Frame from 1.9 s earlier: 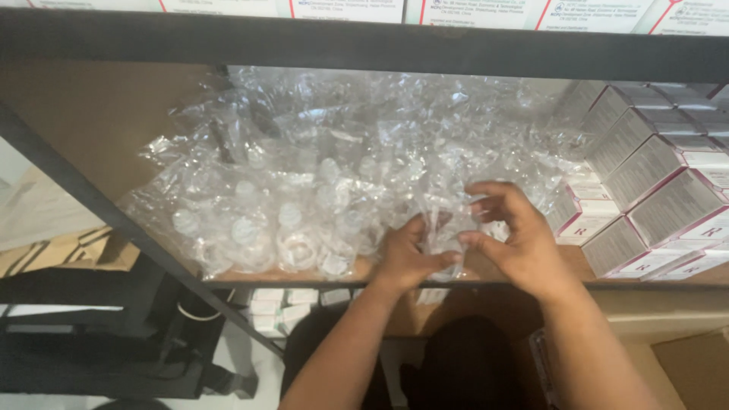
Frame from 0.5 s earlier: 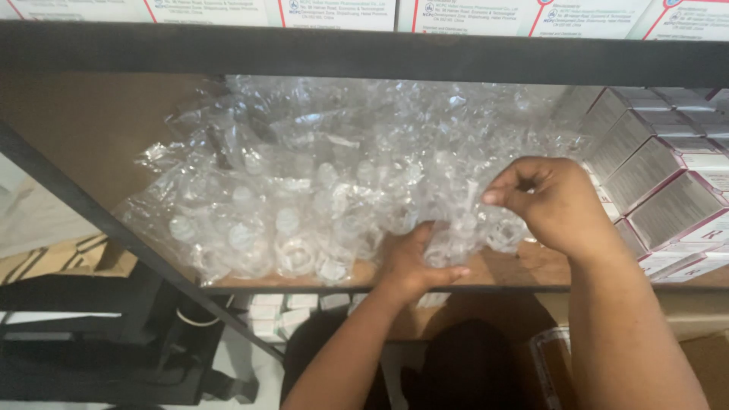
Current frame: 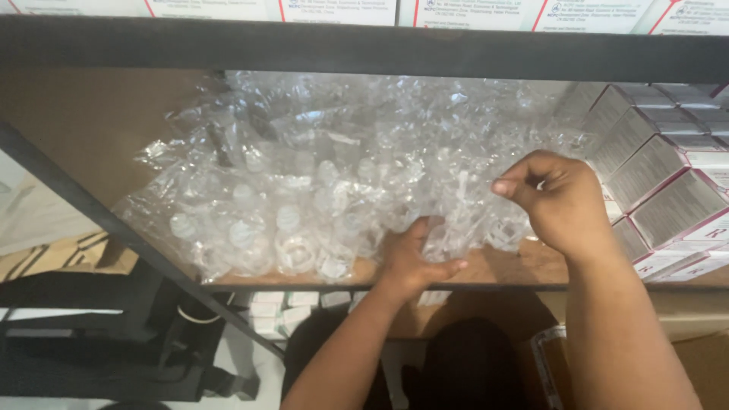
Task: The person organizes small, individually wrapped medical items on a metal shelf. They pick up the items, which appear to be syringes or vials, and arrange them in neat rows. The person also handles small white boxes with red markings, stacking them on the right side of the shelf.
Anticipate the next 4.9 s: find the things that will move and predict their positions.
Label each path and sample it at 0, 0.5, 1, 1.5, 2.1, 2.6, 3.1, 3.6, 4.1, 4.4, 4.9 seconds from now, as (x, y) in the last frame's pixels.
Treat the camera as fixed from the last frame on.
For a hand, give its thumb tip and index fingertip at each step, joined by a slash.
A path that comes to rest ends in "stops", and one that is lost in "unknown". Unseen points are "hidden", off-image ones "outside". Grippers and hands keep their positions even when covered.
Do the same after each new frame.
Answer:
clear plastic-wrapped vial: (454, 228) (446, 233) (435, 241) (416, 220) (408, 221) (403, 234) stops
left hand: (464, 265)/(443, 221) (439, 251)/(436, 215) (446, 243)/(436, 230) (441, 256)/(431, 258) (442, 252)/(436, 249) (462, 257)/(454, 248) (488, 261)/(471, 218) (504, 272)/(501, 256) (495, 273)/(491, 256) (487, 260)/(491, 247) (485, 261)/(485, 269)
right hand: (495, 193)/(501, 185) (475, 266)/(460, 245) (452, 273)/(445, 251) (434, 257)/(439, 248) (451, 267)/(460, 262) (465, 275)/(463, 259) (496, 256)/(518, 258) (507, 257)/(536, 262) (499, 240)/(536, 236) (502, 242)/(519, 258) (499, 247)/(506, 252)

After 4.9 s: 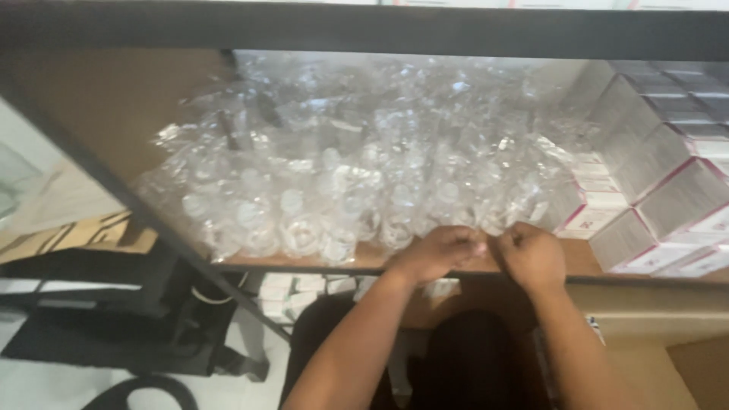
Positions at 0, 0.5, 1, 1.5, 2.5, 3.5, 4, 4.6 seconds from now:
left hand: (483, 248)/(484, 255) (414, 193)/(411, 179) (362, 142)/(345, 159) (390, 230)/(380, 236) (435, 206)/(416, 202) (456, 267)/(460, 239) (447, 250)/(444, 240) (445, 252)/(451, 211)
right hand: (500, 235)/(508, 241) (511, 226)/(516, 233) (510, 225)/(518, 231) (510, 222)/(518, 232) (509, 226)/(514, 232) (489, 180)/(506, 171) (450, 240)/(449, 220) (489, 215)/(534, 186)

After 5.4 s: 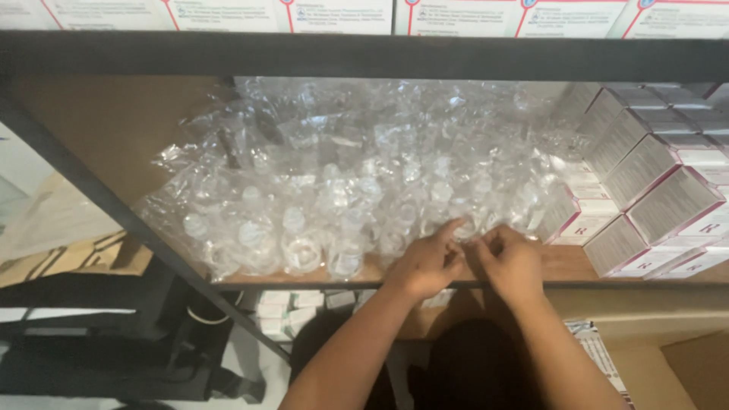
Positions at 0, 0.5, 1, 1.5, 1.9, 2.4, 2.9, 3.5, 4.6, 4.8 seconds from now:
left hand: (461, 260)/(459, 221) (464, 249)/(453, 235) (464, 258)/(463, 216) (466, 264)/(455, 209) (470, 265)/(451, 203) (469, 269)/(467, 244) (464, 271)/(451, 267) (388, 193)/(396, 168) (422, 238)/(417, 235) (436, 253)/(427, 253)
right hand: (478, 239)/(493, 241) (483, 225)/(508, 232) (507, 226)/(539, 212) (491, 233)/(530, 204) (494, 233)/(518, 210) (504, 236)/(526, 225) (467, 259)/(477, 251) (456, 251)/(473, 252) (425, 233)/(429, 206) (458, 257)/(447, 235)

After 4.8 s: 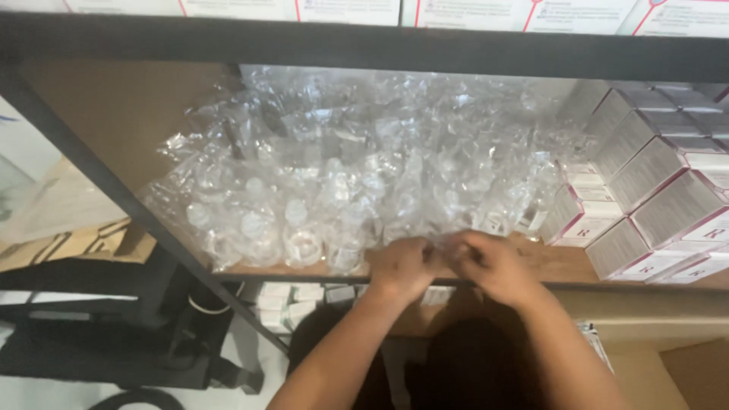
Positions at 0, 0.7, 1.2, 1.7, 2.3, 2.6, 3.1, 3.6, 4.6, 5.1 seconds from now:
left hand: (441, 255)/(431, 254) (493, 238)/(495, 215) (502, 243)/(506, 234) (497, 259)/(499, 254) (493, 269)/(495, 239) (493, 269)/(495, 250) stops
right hand: (463, 259)/(452, 237) (509, 245)/(549, 213) (509, 247)/(543, 215) (517, 238)/(564, 209) (515, 240)/(553, 216) (509, 241)/(543, 213) (520, 244)/(551, 229) (520, 241)/(557, 218) (516, 243)/(553, 213) (516, 243)/(555, 212)

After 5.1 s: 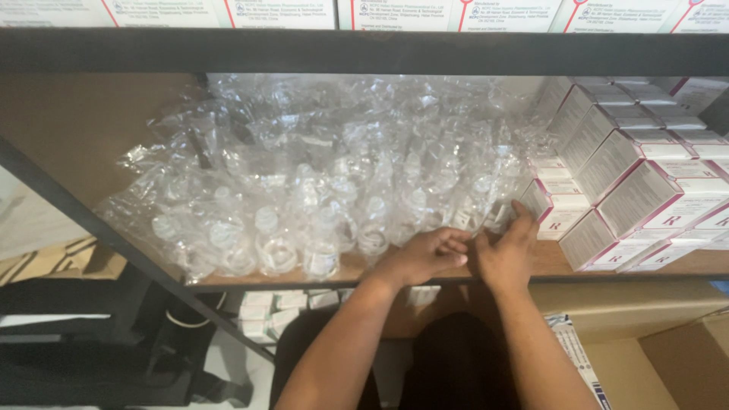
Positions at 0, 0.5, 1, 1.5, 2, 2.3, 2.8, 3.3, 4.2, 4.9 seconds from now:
left hand: (464, 260)/(468, 238) (465, 261)/(468, 238) (465, 259)/(469, 240) (464, 257)/(466, 243) (468, 260)/(470, 244) (470, 267)/(473, 245) (464, 268)/(468, 250) (473, 263)/(474, 245) (500, 258)/(492, 246) (497, 260)/(481, 250)
right hand: (482, 233)/(517, 201) (485, 230)/(510, 217) (474, 234)/(480, 238) (500, 258)/(505, 255) (500, 254)/(501, 250) (504, 253)/(505, 246) (499, 260)/(499, 251) (503, 258)/(503, 255) (498, 262)/(500, 250) (504, 260)/(506, 255)

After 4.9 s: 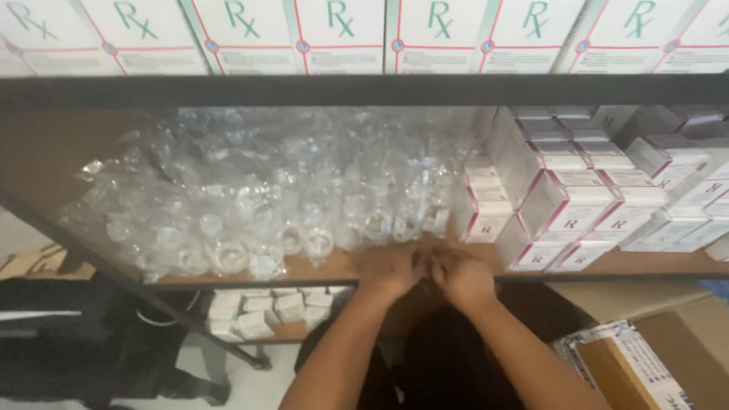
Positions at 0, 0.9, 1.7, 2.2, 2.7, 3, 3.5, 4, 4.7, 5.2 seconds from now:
white box with red Rx markings: (560, 204) (572, 211) (517, 203) (419, 241) (418, 246) (408, 248) (409, 255) (410, 264) stops
left hand: (426, 263)/(415, 254) (543, 240)/(560, 181) (501, 270)/(470, 203) (421, 263)/(397, 218) (430, 269)/(406, 222) (442, 259)/(436, 227) (407, 260)/(402, 222) (454, 268)/(452, 245) (456, 216)/(460, 191) (427, 168)/(424, 172)
right hand: (435, 264)/(439, 259) (562, 229)/(567, 186) (500, 225)/(533, 194) (435, 258)/(444, 233) (439, 254)/(443, 248) (436, 256)/(438, 245) (438, 259)/(439, 255) (470, 246)/(477, 239) (495, 233)/(501, 211) (448, 183)/(452, 177)

